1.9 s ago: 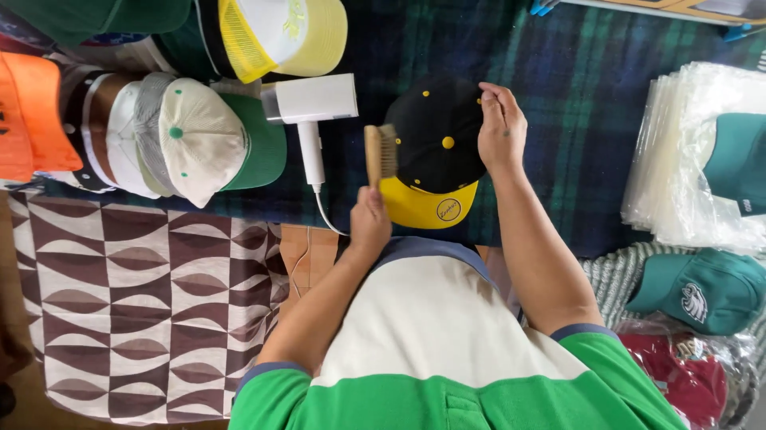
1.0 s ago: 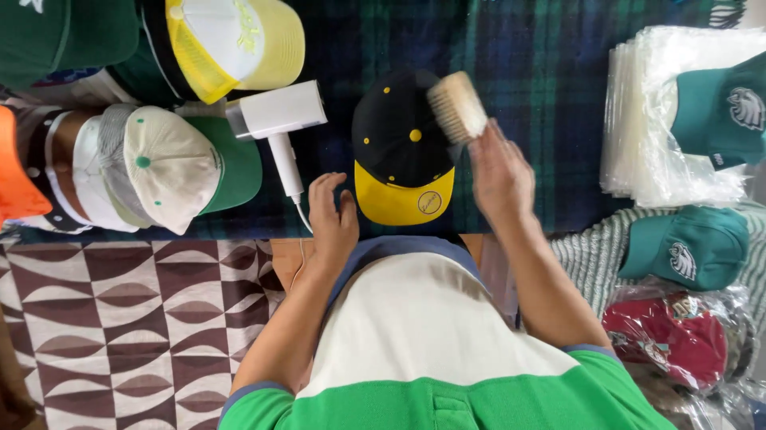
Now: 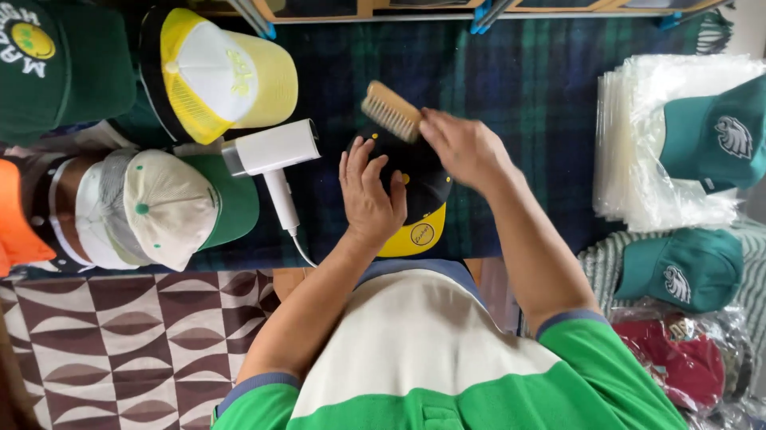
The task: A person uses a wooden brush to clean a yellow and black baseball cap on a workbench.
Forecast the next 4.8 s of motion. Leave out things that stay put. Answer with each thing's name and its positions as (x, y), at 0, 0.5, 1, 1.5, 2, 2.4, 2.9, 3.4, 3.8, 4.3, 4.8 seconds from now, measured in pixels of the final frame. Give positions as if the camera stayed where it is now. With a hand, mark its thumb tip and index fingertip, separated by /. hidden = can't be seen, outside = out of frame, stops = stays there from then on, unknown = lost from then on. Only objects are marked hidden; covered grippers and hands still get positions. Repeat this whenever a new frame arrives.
wooden cleaning brush: (397, 115) (445, 163) (464, 184) (423, 173) (468, 161) (462, 199) (443, 234) (373, 252) (368, 254) (474, 235) (463, 230)
left hand: (399, 172)/(385, 157) (402, 112)/(397, 106) (396, 105)/(395, 108) (391, 105)/(390, 109) (385, 104)/(383, 112) (383, 102)/(378, 122) (335, 135)/(344, 127) (307, 220)/(357, 221) (309, 220)/(358, 215) (358, 221)/(360, 217) (355, 221)/(359, 217)
right hand: (423, 126)/(424, 115) (458, 191)/(463, 173) (468, 203)/(461, 199) (447, 200)/(447, 173) (475, 189)/(467, 178) (469, 225)/(468, 214) (454, 256)/(462, 251) (393, 264)/(401, 256) (386, 267)/(388, 259) (483, 256)/(491, 248) (474, 242)/(482, 235)

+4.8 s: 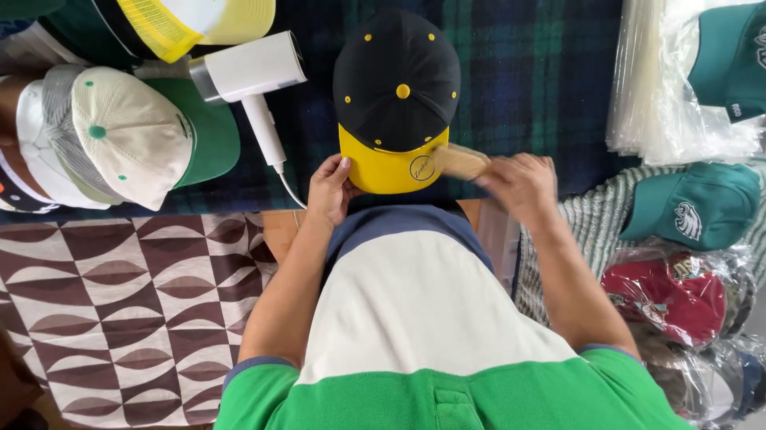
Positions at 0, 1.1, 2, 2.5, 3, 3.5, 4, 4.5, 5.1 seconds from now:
wooden cleaning brush: (466, 165) (446, 156) (374, 169) (359, 181) (393, 184) (359, 170) (452, 170) (391, 171) (487, 131)
left hand: (347, 157)/(351, 154) (347, 158)/(351, 154) (304, 160)/(346, 165) (292, 163)/(341, 159) (296, 164)/(345, 158) (293, 163)/(341, 163) (351, 165)/(351, 159) stops
right hand: (477, 178)/(487, 170) (463, 163)/(470, 157) (395, 188)/(397, 178) (386, 194)/(388, 189) (415, 203)/(416, 186) (385, 188)/(384, 177) (464, 189)/(474, 183) (419, 168)/(421, 166) (501, 150)/(513, 140)

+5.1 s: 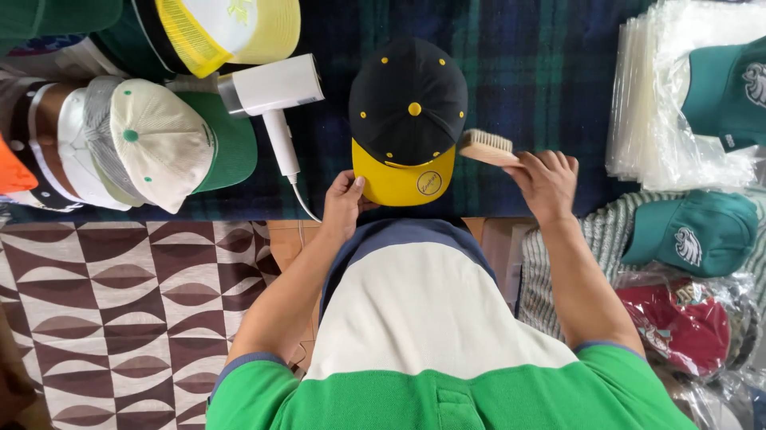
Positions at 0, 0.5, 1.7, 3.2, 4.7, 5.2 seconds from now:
wooden cleaning brush: (492, 150) (424, 161) (469, 160) (467, 89) (423, 33) (449, 13)
left hand: (359, 177)/(364, 172) (358, 178)/(362, 174) (357, 165)/(346, 152) (383, 88)/(380, 56) (376, 56)/(346, 22) (379, 54)/(346, 18)
right hand: (505, 169)/(516, 160) (485, 149)/(501, 144) (470, 184)/(469, 186) (479, 122)/(480, 112) (453, 37)/(451, 45) (482, 38)/(474, 30)

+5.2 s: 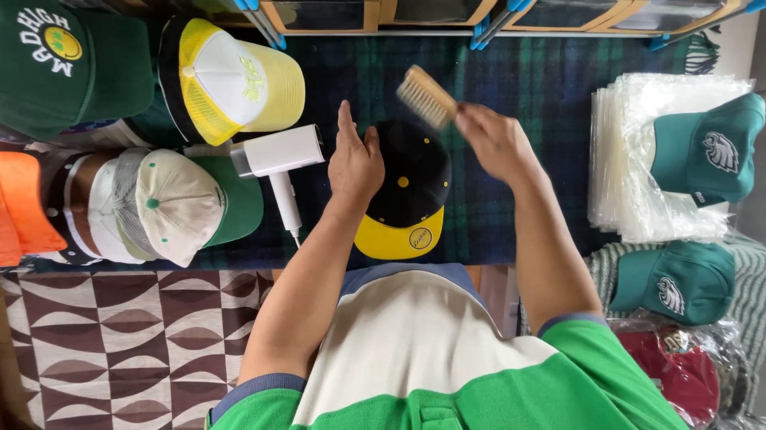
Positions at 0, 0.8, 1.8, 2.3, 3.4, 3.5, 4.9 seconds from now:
wooden cleaning brush: (432, 99) (428, 110) (454, 163) (427, 136) (459, 188) (462, 183) (443, 209)
left hand: (372, 131)/(343, 102) (364, 134)/(354, 117) (371, 129)/(372, 136) (369, 135)/(365, 138) (368, 129)/(366, 138) (366, 130)/(363, 140) (377, 128)/(376, 137)
right hand: (461, 121)/(455, 112) (455, 131)/(453, 129) (467, 198)/(473, 178) (452, 166)/(454, 148) (467, 212)/(462, 204) (471, 208)/(467, 198) (451, 244)/(456, 231)

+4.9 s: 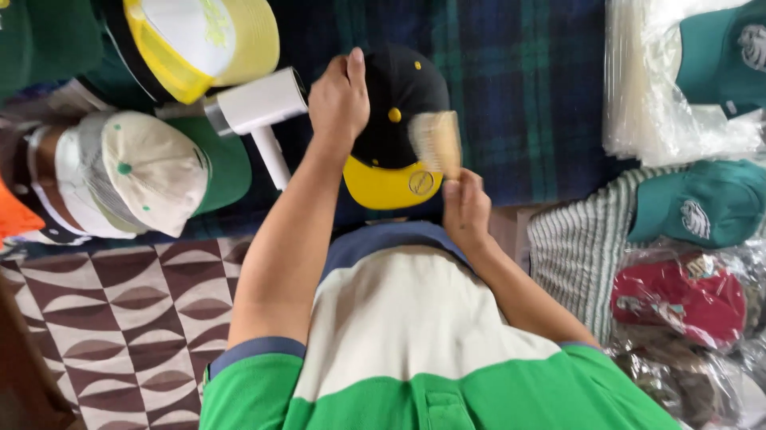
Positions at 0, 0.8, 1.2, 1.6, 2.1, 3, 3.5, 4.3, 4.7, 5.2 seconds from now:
wooden cleaning brush: (440, 148) (494, 132) (537, 83) (387, 58) (401, 94) (349, 41) (316, 89) (323, 81) (389, 90) (344, 43)
left hand: (356, 54)/(357, 70) (351, 49)/(355, 72) (332, 48)/(343, 76) (383, 103)/(373, 81) (375, 109)/(371, 88) (330, 60)/(324, 57) (302, 103)/(297, 120) (308, 100)/(303, 117) (368, 112)/(356, 100) (333, 72)/(315, 83)
right hand: (452, 184)/(457, 171) (511, 151)/(520, 141) (520, 119)/(531, 136) (378, 156)/(386, 115) (411, 132)/(409, 123) (412, 130)/(412, 126) (413, 127)/(411, 126) (412, 117)/(420, 100) (411, 115)/(424, 92) (414, 114)/(430, 94)

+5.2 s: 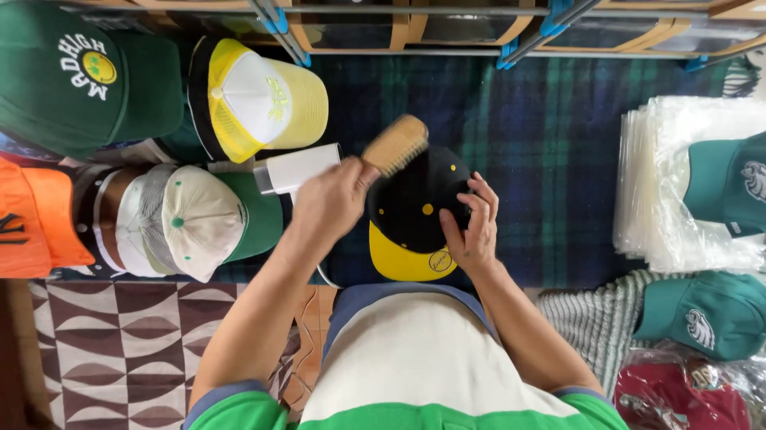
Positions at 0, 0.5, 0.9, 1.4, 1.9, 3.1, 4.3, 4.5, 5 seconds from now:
wooden cleaning brush: (391, 149) (419, 123) (436, 138) (379, 185) (353, 214) (362, 217) (413, 188) (350, 226) (357, 227)
left hand: (378, 173)/(360, 176) (409, 123)/(390, 134) (419, 150)/(391, 157) (366, 214)/(367, 221) (349, 245)/(349, 247) (352, 249)/(358, 245) (398, 218)/(383, 224) (346, 250)/(346, 264) (358, 258)/(364, 259)
right hand: (442, 211)/(460, 197) (441, 212)/(460, 198) (451, 204)/(464, 182) (441, 158)/(438, 141) (444, 155)/(439, 142) (453, 155)/(445, 146) (468, 161)/(456, 158) (446, 172)/(446, 156) (450, 170)/(444, 153)

